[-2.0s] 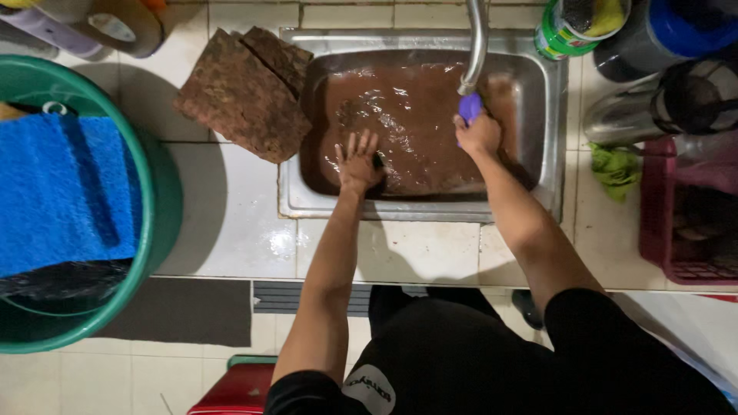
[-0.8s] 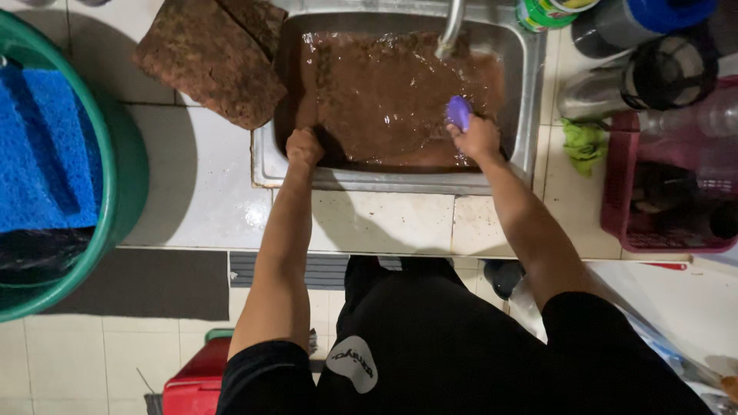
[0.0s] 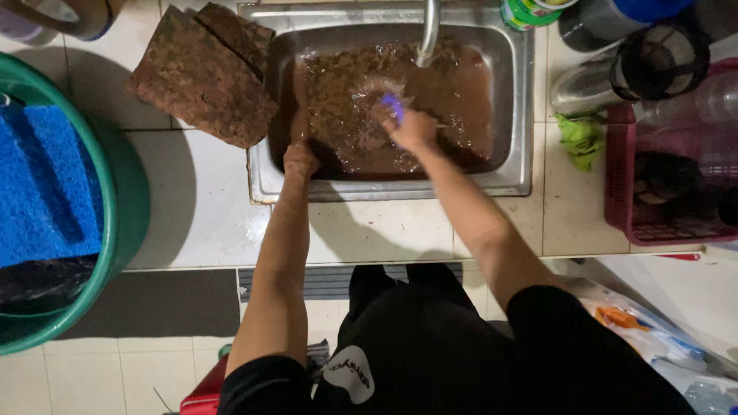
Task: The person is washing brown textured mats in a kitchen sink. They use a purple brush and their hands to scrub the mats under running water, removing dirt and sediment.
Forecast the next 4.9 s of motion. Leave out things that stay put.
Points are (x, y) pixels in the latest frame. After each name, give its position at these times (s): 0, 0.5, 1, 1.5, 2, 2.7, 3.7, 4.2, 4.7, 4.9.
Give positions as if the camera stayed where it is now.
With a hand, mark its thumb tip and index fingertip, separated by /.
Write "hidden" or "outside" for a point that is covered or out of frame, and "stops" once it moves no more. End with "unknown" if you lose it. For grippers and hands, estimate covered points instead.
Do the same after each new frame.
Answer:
purple scrub brush: (393, 108) (471, 115) (431, 72) stops
brown textured mat: (381, 110) (389, 110) (386, 108) (378, 137) (399, 137) (396, 152) (389, 119) (382, 131) (374, 149) (371, 156)
left hand: (312, 160)/(306, 154) (331, 145)/(317, 133) (358, 130)/(360, 133) (357, 171)/(390, 125) (385, 173)/(380, 170) (362, 198)/(364, 159) (368, 158)/(383, 132) (375, 145)/(379, 145) (368, 165)/(366, 151) (371, 165)/(365, 150)
right hand: (385, 124)/(402, 124) (459, 123)/(478, 129) (419, 160)/(424, 131) (404, 133)/(396, 135) (408, 189)/(403, 151) (422, 181)/(419, 157) (398, 172)/(400, 145) (401, 158)/(395, 136) (378, 153)/(387, 158) (376, 150)/(382, 155)

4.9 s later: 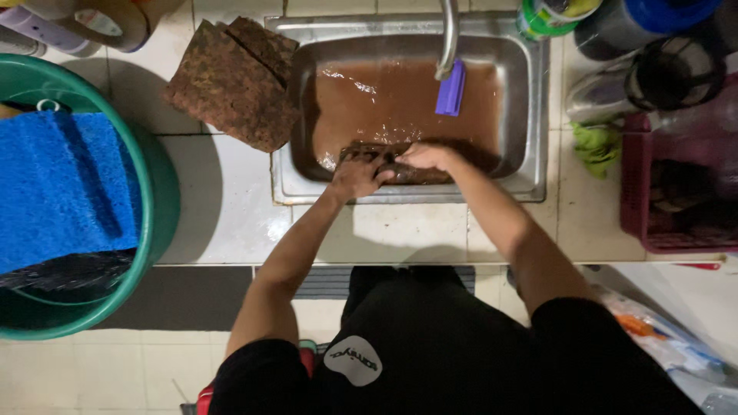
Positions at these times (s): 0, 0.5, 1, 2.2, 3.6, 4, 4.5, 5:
brown textured mat: (392, 164) (395, 161) (393, 185) (389, 164) (381, 108) (387, 103) (354, 79) (366, 75)
left hand: (393, 173)/(386, 157) (389, 160)/(385, 166) (392, 159)/(382, 165) (395, 135)/(388, 144) (382, 103)/(386, 94) (392, 100)/(388, 81) (360, 80)/(354, 70) (372, 92)/(368, 80)
right hand: (397, 158)/(402, 162) (388, 179)/(403, 162) (388, 175)/(400, 174) (396, 185)/(404, 137) (367, 95)/(387, 62) (372, 79)/(381, 54) (360, 98)/(399, 47) (394, 80)/(407, 64)

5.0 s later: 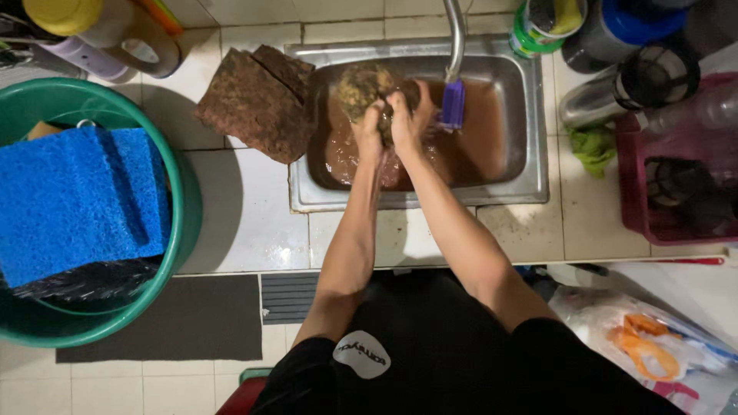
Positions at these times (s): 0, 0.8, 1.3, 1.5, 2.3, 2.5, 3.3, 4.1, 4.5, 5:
brown textured mat: (371, 95) (347, 144) (311, 197) (311, 201) (311, 199) stops
left hand: (377, 110)/(373, 100) (356, 158)/(348, 145) (323, 208)/(285, 206) (326, 211)/(293, 203) (324, 208)/(292, 201) (325, 210)/(294, 200) (327, 207)/(296, 194) (330, 206)/(294, 196) stops
right hand: (397, 98)/(408, 83) (362, 145)/(382, 124) (403, 155)/(399, 132) (402, 157)/(397, 137) (409, 155)/(404, 151) (407, 152)/(404, 150) (391, 22)/(387, 23) (410, 158)/(405, 143) stops

